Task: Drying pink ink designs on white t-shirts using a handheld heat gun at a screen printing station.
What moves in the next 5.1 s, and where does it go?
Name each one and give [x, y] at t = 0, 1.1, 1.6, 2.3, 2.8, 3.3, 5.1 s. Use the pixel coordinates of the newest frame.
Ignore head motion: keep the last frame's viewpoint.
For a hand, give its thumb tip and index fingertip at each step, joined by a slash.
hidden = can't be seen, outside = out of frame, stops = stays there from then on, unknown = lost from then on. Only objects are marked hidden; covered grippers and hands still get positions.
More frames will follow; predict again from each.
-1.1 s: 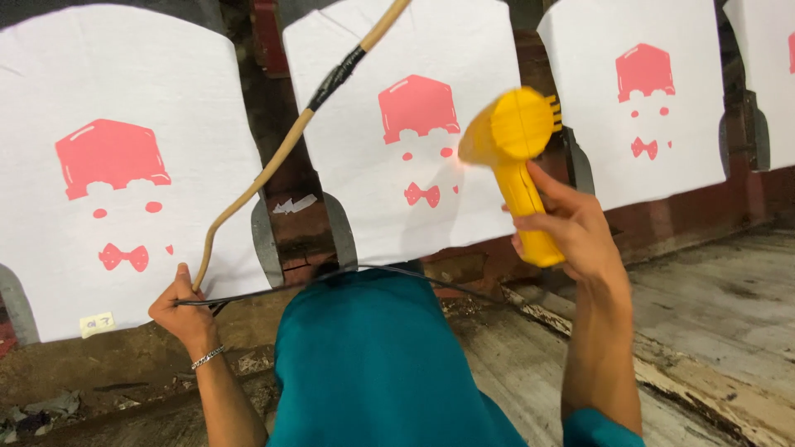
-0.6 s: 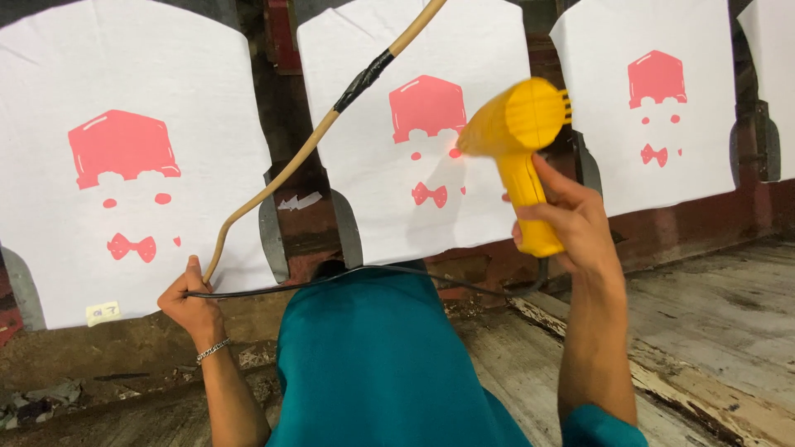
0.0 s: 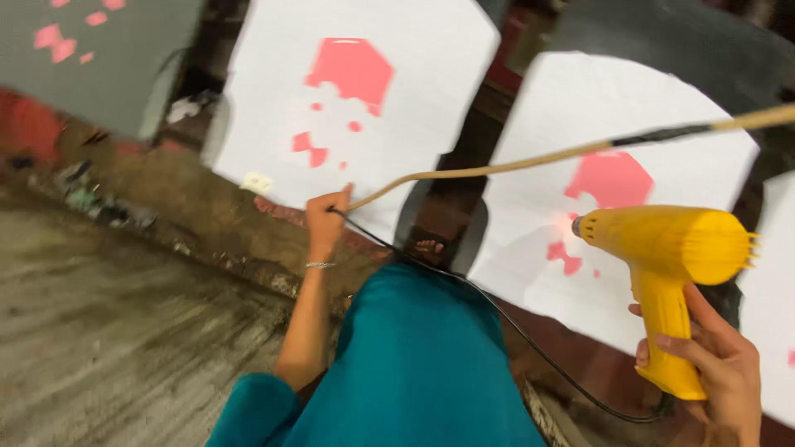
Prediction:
yellow heat gun: [665, 263] [650, 208] [619, 198] [637, 185] [684, 192] [658, 180] [667, 187]
tan power cable with black tape: [578, 151] [549, 154] hidden hidden [499, 143] [508, 151] [453, 125]
right hand: [655, 335]/[674, 276] [632, 283]/[660, 229] [608, 261]/[633, 214] [615, 250]/[641, 200] [647, 255]/[683, 200] [643, 246]/[661, 189] [651, 245]/[670, 201]

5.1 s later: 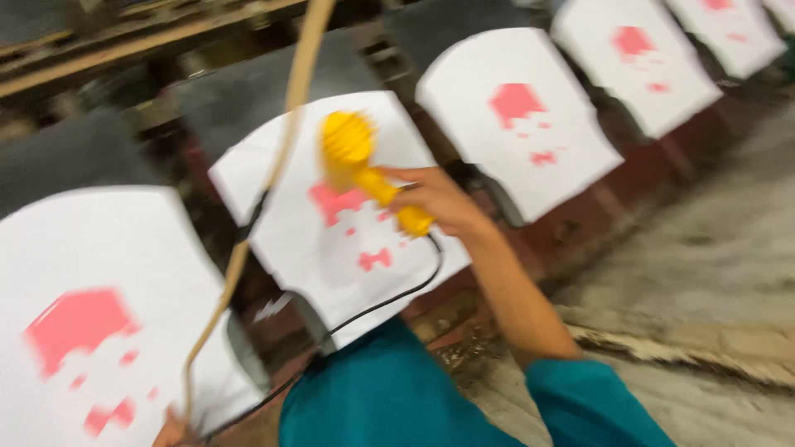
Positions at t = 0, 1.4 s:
yellow heat gun: [360, 165] [403, 155]
tan power cable with black tape: [246, 236] [277, 224]
left hand: [167, 406]/[173, 418] [177, 407]/[196, 441]
right hand: [390, 203]/[375, 167] [424, 210]/[415, 168]

